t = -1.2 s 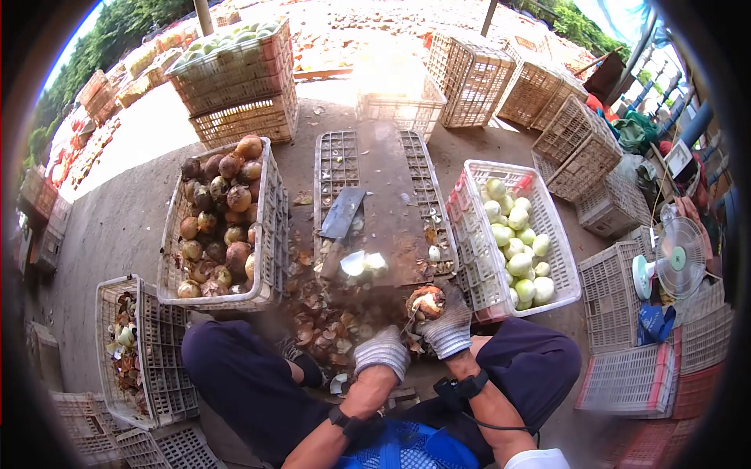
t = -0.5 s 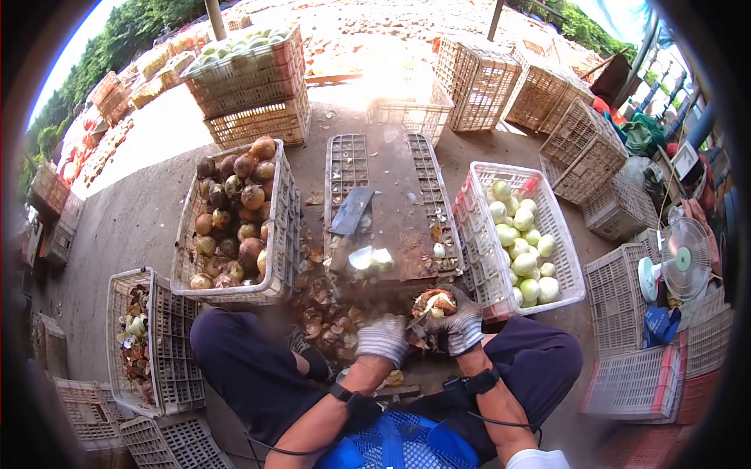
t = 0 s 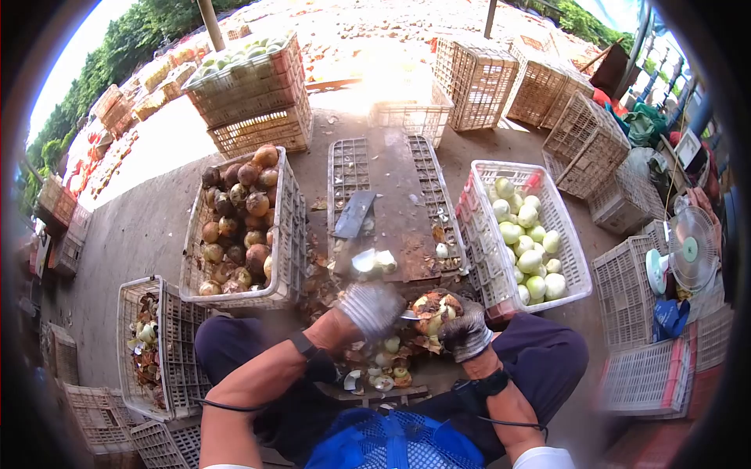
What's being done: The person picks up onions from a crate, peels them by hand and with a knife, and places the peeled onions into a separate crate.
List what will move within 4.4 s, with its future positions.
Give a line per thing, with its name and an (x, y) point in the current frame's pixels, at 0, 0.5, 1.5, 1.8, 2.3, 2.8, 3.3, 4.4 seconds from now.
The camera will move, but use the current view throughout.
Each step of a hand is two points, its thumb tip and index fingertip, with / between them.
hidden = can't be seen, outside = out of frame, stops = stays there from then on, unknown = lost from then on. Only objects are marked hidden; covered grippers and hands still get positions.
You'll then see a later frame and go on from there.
onion with brown skin: (435, 313) (436, 310) (426, 329) (431, 315) (408, 327) (410, 316) (402, 313) (431, 296)
small paring knife: (407, 315) (406, 306) (359, 268) (363, 270) (376, 268) (373, 286) (366, 279) (408, 321)
left hand: (392, 318)/(389, 310) (405, 340)/(407, 331) (378, 308)/(377, 300) (365, 304)/(362, 292) (393, 298)/(387, 292) (390, 328)/(392, 302) (385, 313)/(386, 297) (416, 339)/(403, 330)
right hand: (438, 327)/(433, 298) (437, 322)/(435, 298) (432, 355)/(414, 308) (438, 343)/(424, 293) (415, 360)/(404, 299) (407, 348)/(415, 286) (413, 335)/(405, 289) (425, 315)/(437, 280)

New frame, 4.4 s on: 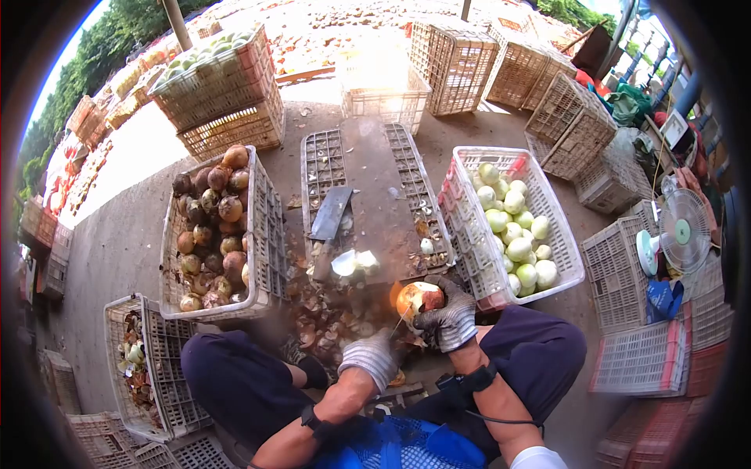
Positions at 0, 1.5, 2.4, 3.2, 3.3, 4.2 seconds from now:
onion with brown skin: (419, 301) (430, 294) (425, 304) (409, 323) (406, 328) (421, 301)
small paring knife: (395, 329) hidden hidden (390, 287) (378, 283) hidden
left hand: (405, 348)/(392, 338) (412, 330)/(410, 321) (403, 329)/(394, 324) (391, 316)/(389, 308) (386, 314)/(383, 306) (406, 334)/(398, 325)
right hand: (414, 322)/(424, 283) (427, 310)/(435, 279) (416, 319)/(428, 287) (399, 345)/(408, 302) (401, 350)/(406, 305) (418, 321)/(425, 286)

